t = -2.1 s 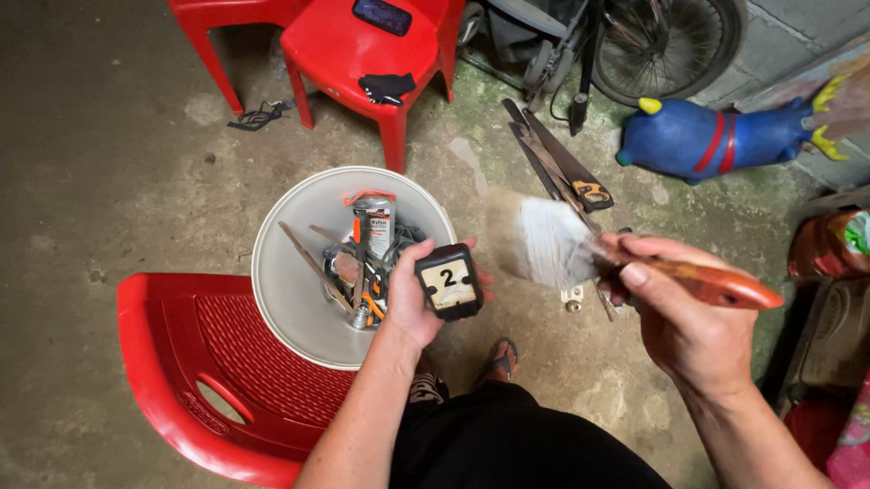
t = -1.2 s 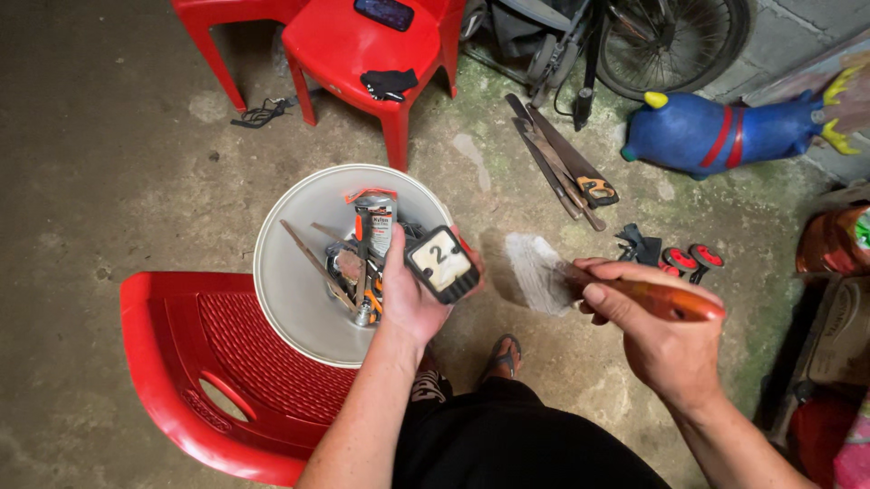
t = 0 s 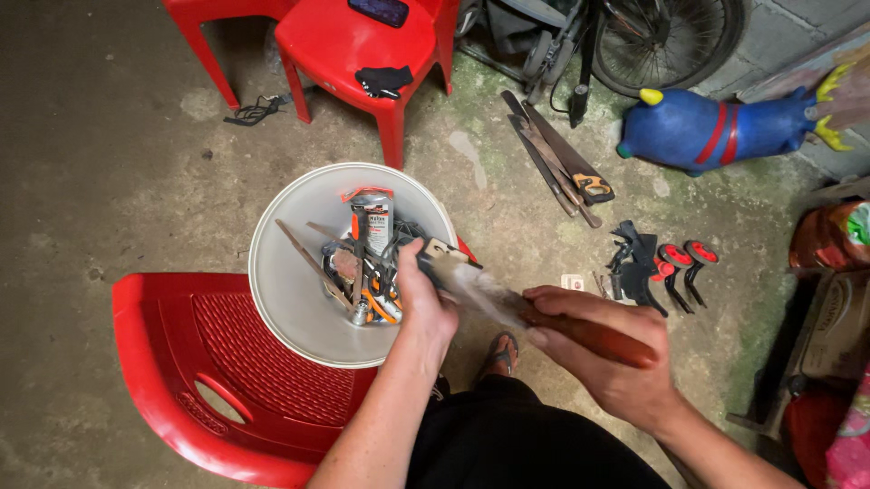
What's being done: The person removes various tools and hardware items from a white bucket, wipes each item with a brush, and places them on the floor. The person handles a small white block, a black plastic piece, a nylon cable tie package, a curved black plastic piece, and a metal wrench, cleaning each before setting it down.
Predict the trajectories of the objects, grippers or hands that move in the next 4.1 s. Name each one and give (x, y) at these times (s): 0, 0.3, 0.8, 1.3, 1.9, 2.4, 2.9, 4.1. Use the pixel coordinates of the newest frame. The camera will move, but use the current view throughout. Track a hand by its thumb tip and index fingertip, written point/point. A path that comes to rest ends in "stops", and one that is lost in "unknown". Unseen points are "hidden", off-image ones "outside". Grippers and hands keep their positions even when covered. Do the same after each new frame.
paintbrush with orange-brown handle: (533, 312) (576, 292) (584, 285) (581, 283) (577, 280) (546, 309) (540, 341) (599, 375)
black block with white label marked 2: (442, 265) (447, 267) (443, 267) (447, 287) (438, 292) (420, 274) (466, 298) (557, 317)
left hand: (417, 243)/(439, 246) (424, 232)/(445, 236) (422, 249)/(441, 241) (410, 247)/(456, 245) (415, 254)/(457, 231) (387, 248)/(424, 229) (438, 269)/(474, 265) (541, 305)/(548, 292)
right hand: (541, 335)/(543, 307) (573, 310)/(574, 286) (595, 299)/(591, 273) (591, 294)/(588, 270) (590, 288)/(588, 267) (551, 328)/(549, 300) (501, 351)/(520, 287) (546, 350)/(582, 313)

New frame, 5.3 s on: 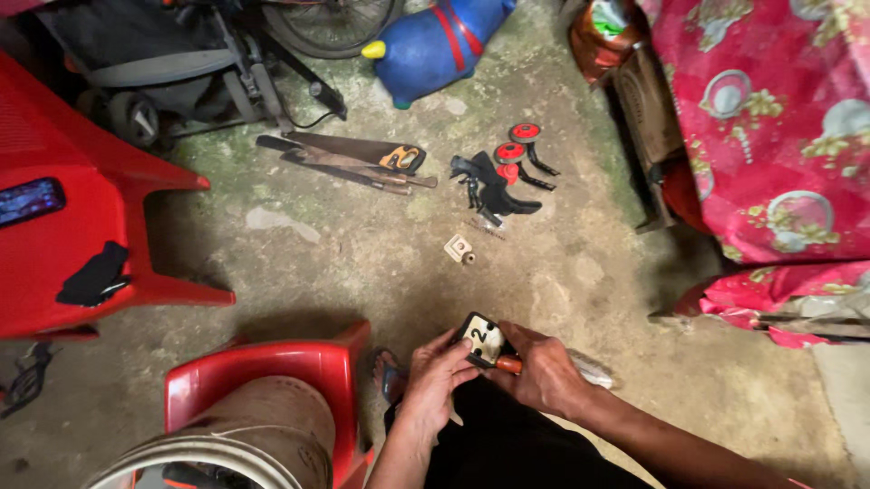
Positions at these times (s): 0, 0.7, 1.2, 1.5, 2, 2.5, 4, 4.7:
paintbrush with orange-brown handle: (546, 367) (583, 312) (601, 286) (613, 277) (620, 257) (581, 230) (553, 255) (546, 242)
black block with white label marked 2: (480, 340) (515, 303) (525, 287) (540, 266) (551, 248) (529, 226) (490, 197) (490, 197)
left hand: (468, 341)/(474, 330) (506, 304)/(496, 296) (519, 288)/(511, 283) (533, 263)/(521, 260) (545, 248)/(535, 237) (521, 249)/(508, 250) (519, 290)/(503, 285) (499, 302)/(487, 294)
right hand: (490, 375)/(502, 323) (534, 327)/(532, 271) (553, 303)/(550, 257) (564, 286)/(565, 247) (567, 267)/(574, 222) (538, 235)/(545, 204) (522, 257)/(525, 257) (538, 260)/(537, 238)

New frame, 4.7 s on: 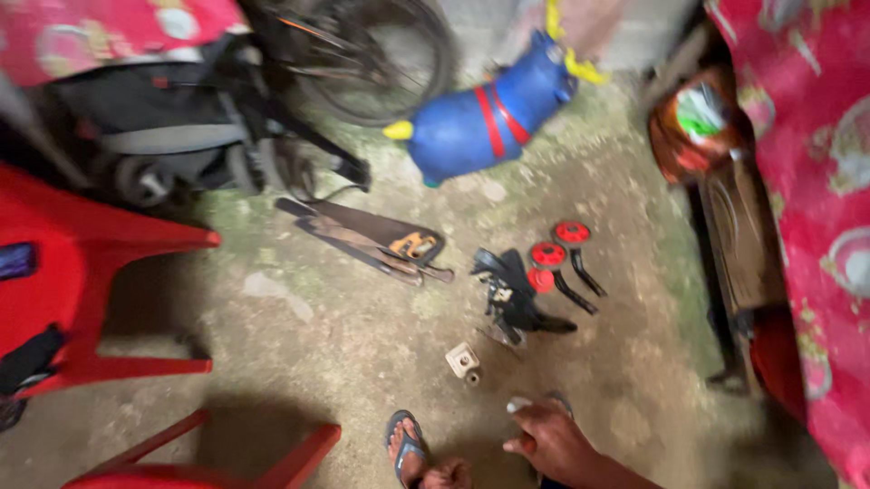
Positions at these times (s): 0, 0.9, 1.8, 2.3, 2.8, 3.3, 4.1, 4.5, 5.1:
paintbrush with orange-brown handle: (525, 424) outside outside outside outside outside outside outside outside
left hand: (468, 455)/(461, 433) outside outside outside outside outside outside outside outside
right hand: (508, 446)/(514, 413) outside/(390, 488) outside outside outside outside outside outside outside

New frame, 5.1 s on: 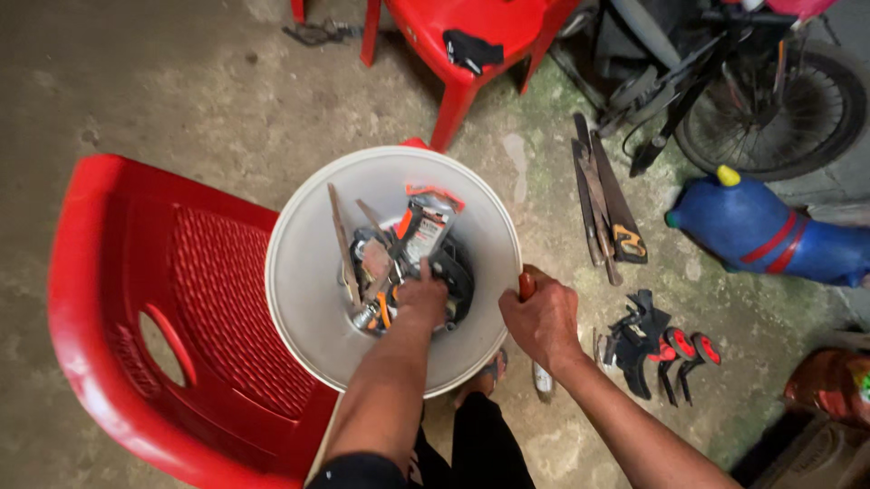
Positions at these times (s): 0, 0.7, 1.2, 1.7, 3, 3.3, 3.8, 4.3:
paintbrush with orange-brown handle: (537, 340) (529, 334) (553, 327) (607, 368) (645, 367) (636, 368) (648, 423) (659, 421)
curved black plastic strip: (446, 272) (440, 280) (405, 269) (503, 321) (539, 296) (520, 306) (533, 313) (564, 319)
left hand: (437, 307)/(437, 284) (419, 303)/(420, 294) (408, 300)/(419, 272) (509, 372)/(541, 346) (607, 375)/(608, 298) (568, 381)/(571, 344) (612, 339)/(624, 329) (643, 349)/(659, 334)
right hand: (514, 287)/(512, 279) (508, 289)/(511, 292) (501, 300)/(529, 321) (536, 418)/(551, 273) (606, 335)/(594, 311) (580, 358)/(573, 333) (581, 395)/(579, 347) (613, 376)/(615, 375)

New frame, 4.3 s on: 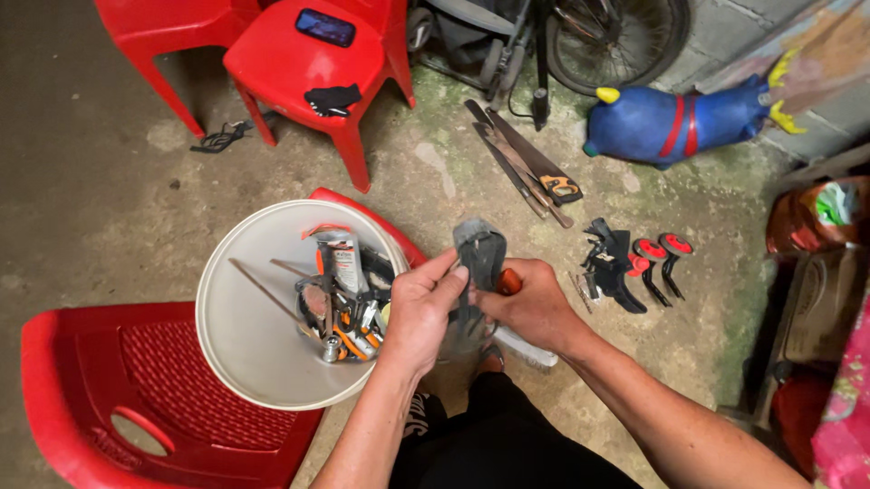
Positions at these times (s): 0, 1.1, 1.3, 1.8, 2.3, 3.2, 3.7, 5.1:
paintbrush with orange-brown handle: (515, 315) (575, 307) (598, 342) (686, 286) (675, 319) (499, 259) (445, 310) (437, 306)
curved black plastic strip: (477, 272) (539, 286) (562, 294) (630, 290) (605, 255) stops
left hand: (466, 271)/(479, 255) (544, 290)/(551, 274) (549, 313)/(541, 289) (658, 278)/(656, 244) (620, 286)/(611, 267) (367, 288)/(354, 266) (301, 334)/(290, 313) (325, 323)/(320, 327)
right hand: (472, 298)/(475, 297) (548, 290)/(556, 299) (576, 301)/(584, 315) (679, 278)/(682, 286) (665, 312)/(670, 324) (491, 264)/(490, 231) (391, 321)/(382, 291) (397, 316)/(380, 292)

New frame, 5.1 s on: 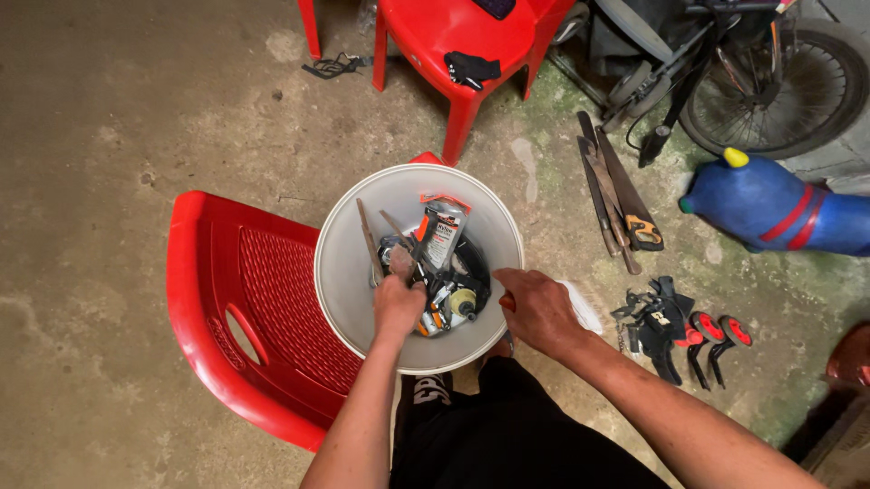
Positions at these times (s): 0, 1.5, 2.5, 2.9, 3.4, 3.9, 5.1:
paintbrush with orange-brown handle: (551, 306) (547, 301) (640, 284) (633, 270) (652, 296) (639, 300) (619, 303)
cable tie package with orange header: (442, 230) (442, 244) (552, 279) (558, 270) (513, 260) (521, 250) (534, 234)
left hand: (420, 282)/(411, 284) (431, 244)/(432, 218) (499, 311)/(494, 253) (526, 330)/(538, 314) (502, 315)/(514, 281) (475, 309)/(498, 261) (502, 283)/(508, 257)
right hand: (505, 302)/(497, 273) (487, 295)/(491, 258) (596, 245)/(582, 228) (592, 220)/(587, 209) (694, 273)/(669, 225) (606, 251)/(598, 240) (600, 259)/(590, 246)

